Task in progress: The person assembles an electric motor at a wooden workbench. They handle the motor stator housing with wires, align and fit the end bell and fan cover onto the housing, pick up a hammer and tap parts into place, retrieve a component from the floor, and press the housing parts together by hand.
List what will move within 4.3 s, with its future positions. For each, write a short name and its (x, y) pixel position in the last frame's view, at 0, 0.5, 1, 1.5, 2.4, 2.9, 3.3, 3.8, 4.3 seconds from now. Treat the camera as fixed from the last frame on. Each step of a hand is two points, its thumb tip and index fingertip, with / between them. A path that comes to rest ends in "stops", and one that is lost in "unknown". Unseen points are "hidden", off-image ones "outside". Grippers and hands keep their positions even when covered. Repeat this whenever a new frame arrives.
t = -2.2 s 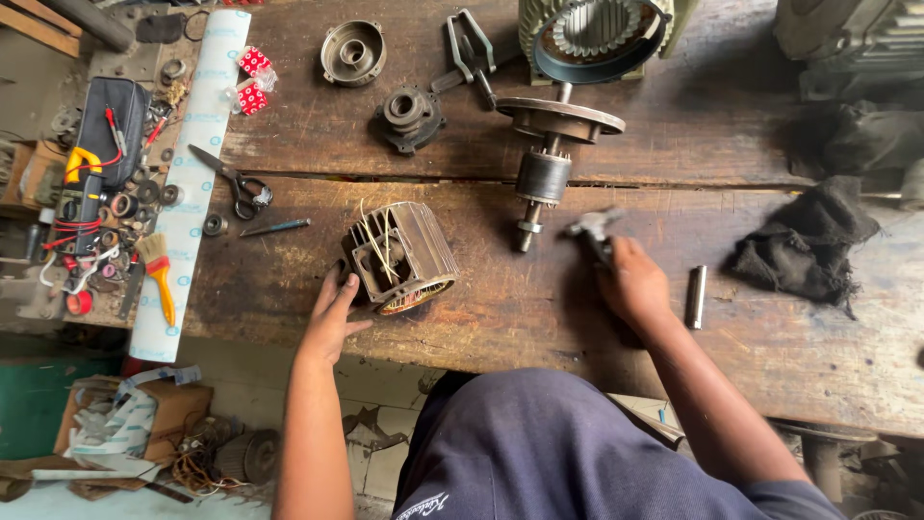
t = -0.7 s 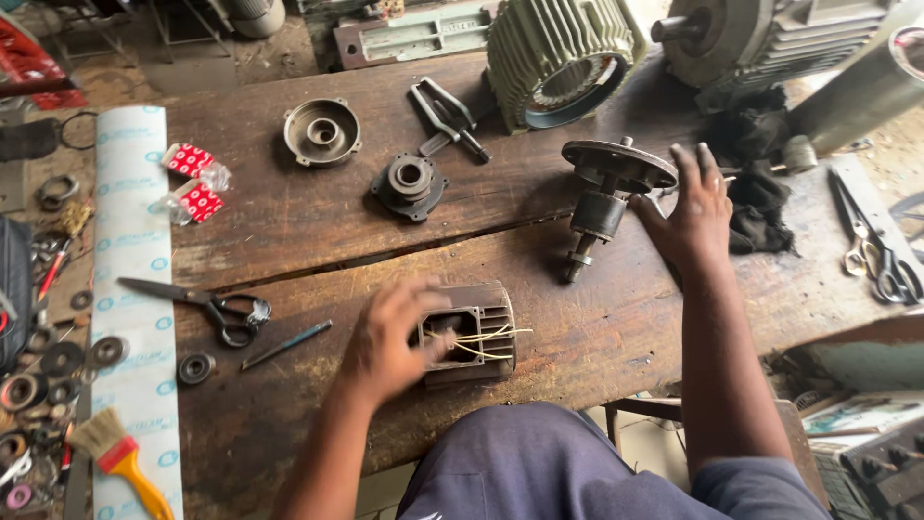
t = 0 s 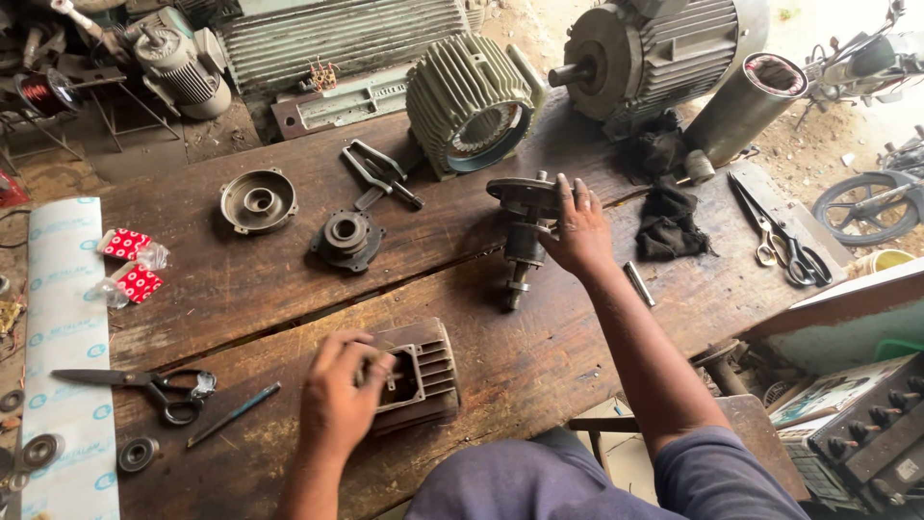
small finned stator housing with wires: (411, 376) (428, 371) (427, 374) (431, 368) (438, 368) (432, 376) stops
rotor shaft with round flanged end bell: (525, 231) (521, 235) (518, 237) (518, 231) (512, 234) (514, 232) (513, 234) (517, 234) (567, 289)
left hand: (390, 360)/(376, 359) (412, 348)/(392, 350) (404, 360)/(381, 362) (407, 414)/(371, 339) (445, 342)/(352, 377) (406, 380)/(344, 411) (569, 437)/(530, 429) (527, 295)/(508, 296) (563, 325)/(542, 337)
right hand: (536, 234)/(564, 171) (547, 239)/(563, 175) (559, 229)/(560, 177) (559, 223)/(559, 174) (543, 211)/(547, 195) (541, 195)/(542, 189) (540, 210)/(546, 181) (554, 217)/(553, 190) (630, 257)/(615, 252)

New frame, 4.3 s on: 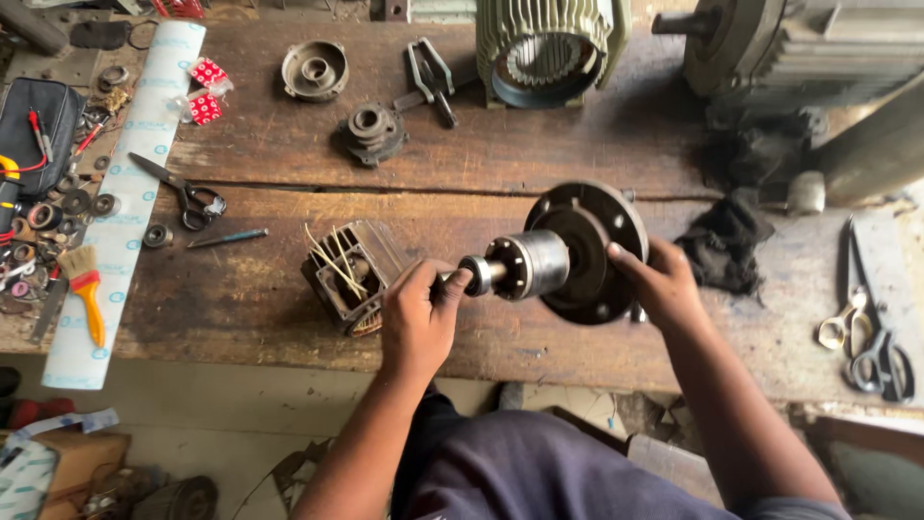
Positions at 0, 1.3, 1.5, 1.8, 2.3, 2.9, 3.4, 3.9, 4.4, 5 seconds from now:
small finned stator housing with wires: (358, 274) (358, 274) (358, 274) (356, 278) (363, 301) (351, 339) stops
rotor shaft with round flanged end bell: (549, 261) (445, 429) (434, 433) (406, 453) (382, 483) (356, 508) (373, 496) (366, 452) (366, 436) (379, 422)
left hand: (469, 275)/(452, 279) (431, 416)/(463, 406) (420, 418)/(456, 420) (390, 437)/(429, 436) (367, 471)/(408, 470) (345, 496)/(385, 493) (361, 482)/(400, 476) (366, 435)/(404, 428) (367, 418)/(401, 416) (367, 396)/(416, 388)
right hand: (615, 251)/(610, 243) (458, 515)/(482, 487) (498, 473)/(523, 461) (371, 343)/(345, 243) (383, 348)/(346, 279) (358, 386)/(342, 294) outside outside outside/(350, 508) (367, 500)/(362, 479)

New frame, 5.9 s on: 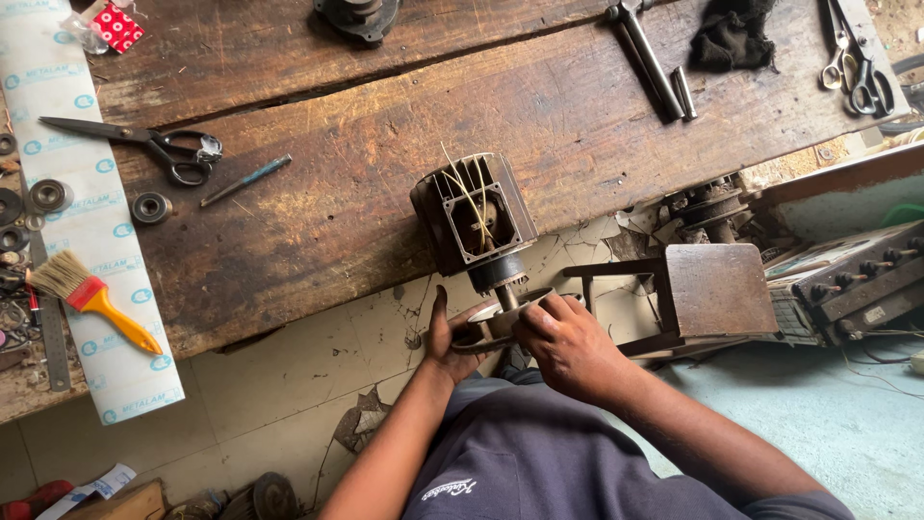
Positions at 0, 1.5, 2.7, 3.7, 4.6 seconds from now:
small finned stator housing with wires: (474, 212) (474, 212) (479, 232) (479, 241) (480, 244)
rotor shaft with round flanged end bell: (501, 285) (493, 259) (496, 292) (507, 302) (508, 306)
left hand: (436, 289)/(501, 301) (420, 273)/(419, 268) (427, 219)/(412, 211) (428, 232)/(416, 220) (435, 240)/(414, 218)
right hand: (537, 345)/(516, 328) (526, 276)/(548, 211) (533, 287)/(544, 253) (486, 321)/(578, 280) (485, 323)/(582, 275)

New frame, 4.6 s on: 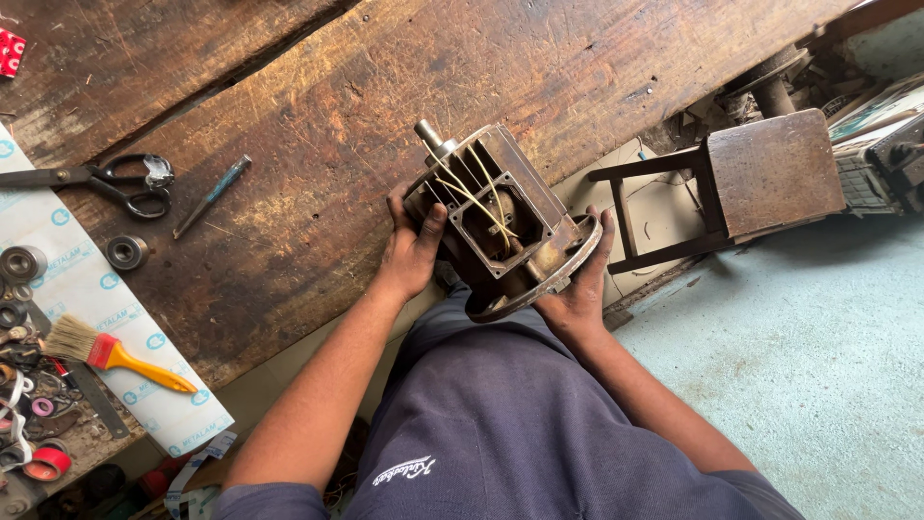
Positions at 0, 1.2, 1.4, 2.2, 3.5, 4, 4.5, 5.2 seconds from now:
small finned stator housing with wires: (488, 211) (470, 204) (470, 206) (471, 216) (452, 166) (452, 170) (442, 182) (449, 185)
rotor shaft with round flanged end bell: (533, 266) (548, 230) (546, 232) (549, 240) (523, 125) (525, 127) (518, 137) (527, 149)
left hand: (435, 212)/(408, 180) (438, 238)/(427, 208) (430, 234)/(431, 204) (434, 258)/(436, 234) (448, 216)/(455, 215) (404, 269)/(312, 168) (438, 281)/(363, 148) (439, 273)/(380, 143)
right hand: (510, 286)/(614, 217) (551, 272)/(578, 184) (550, 264)/(572, 186) (550, 295)/(581, 199) (556, 157)/(508, 55) (576, 100)/(542, 23) (547, 144)/(521, 76) (542, 150)/(527, 95)

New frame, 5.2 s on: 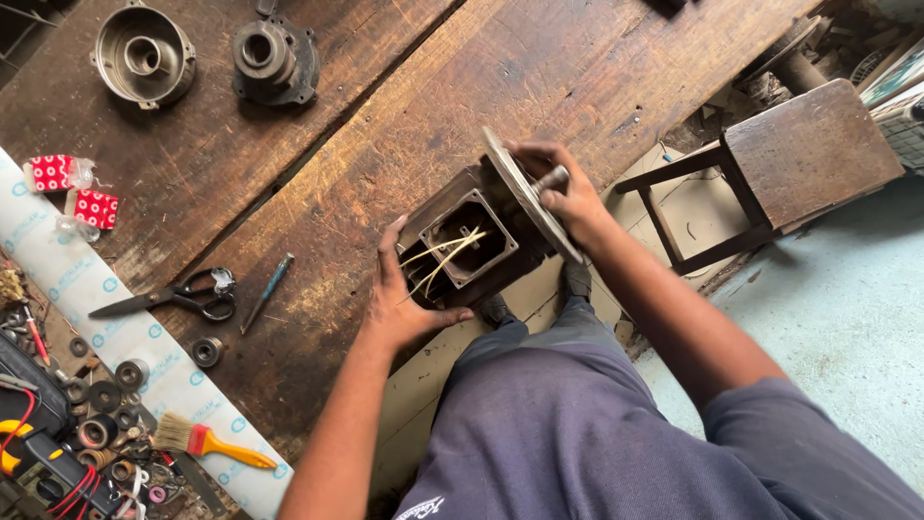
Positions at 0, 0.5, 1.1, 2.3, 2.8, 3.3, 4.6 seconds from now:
small finned stator housing with wires: (465, 243) (485, 273) (494, 266) (485, 266) (484, 267) (491, 293) (496, 303)
rotor shaft with round flanged end bell: (528, 198) (560, 298) (554, 306) (544, 306) (544, 307) (551, 329) (559, 334)
left hand: (471, 322)/(398, 218) (436, 325)/(473, 209) (455, 296)/(489, 207) (450, 304)/(480, 219) (452, 298)/(482, 213) stops
right hand: (541, 198)/(522, 146) (558, 322)/(568, 271) (542, 319)/(571, 265) (548, 308)/(548, 260) (557, 304)/(549, 254) (575, 343)/(596, 247) (560, 329)/(608, 244)

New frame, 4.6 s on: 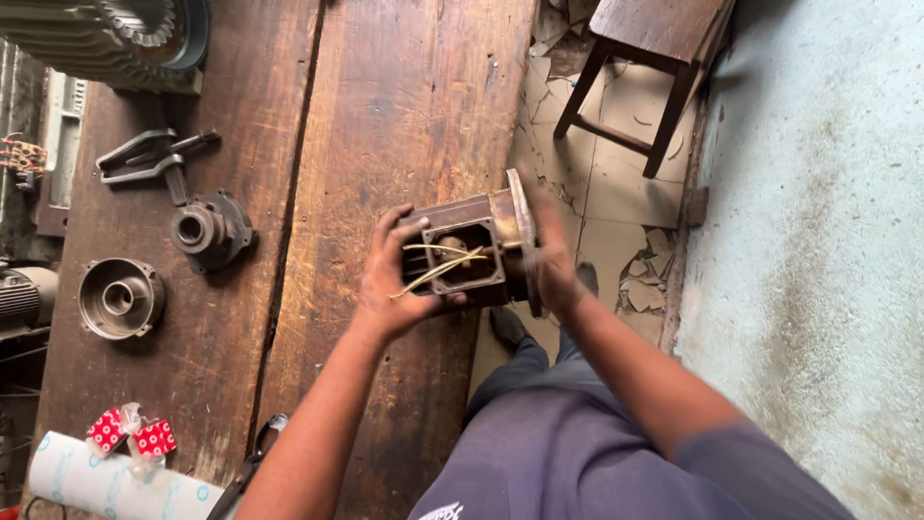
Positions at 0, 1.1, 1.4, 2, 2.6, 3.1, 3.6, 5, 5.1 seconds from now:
small finned stator housing with wires: (450, 256) (430, 264) (422, 272) (442, 241) (419, 209) (402, 205) (414, 194) hidden hidden
rotor shaft with round flanged end bell: (520, 243) (500, 248) (496, 262) (512, 227) (492, 231) (468, 227) (481, 215) hidden hidden
left hand: (461, 299)/(422, 219) (458, 310)/(427, 231) (454, 293)/(383, 208) (442, 303)/(399, 306) (415, 284)/(377, 279) (423, 292)/(383, 302) (513, 378)/(485, 410) outside outside
right hand: (548, 253)/(540, 165) (515, 311)/(536, 210) (534, 297)/(540, 192) (542, 214)/(504, 141) (532, 232)/(488, 200) (636, 39)/(551, 106) outside/(659, 7) outside outside

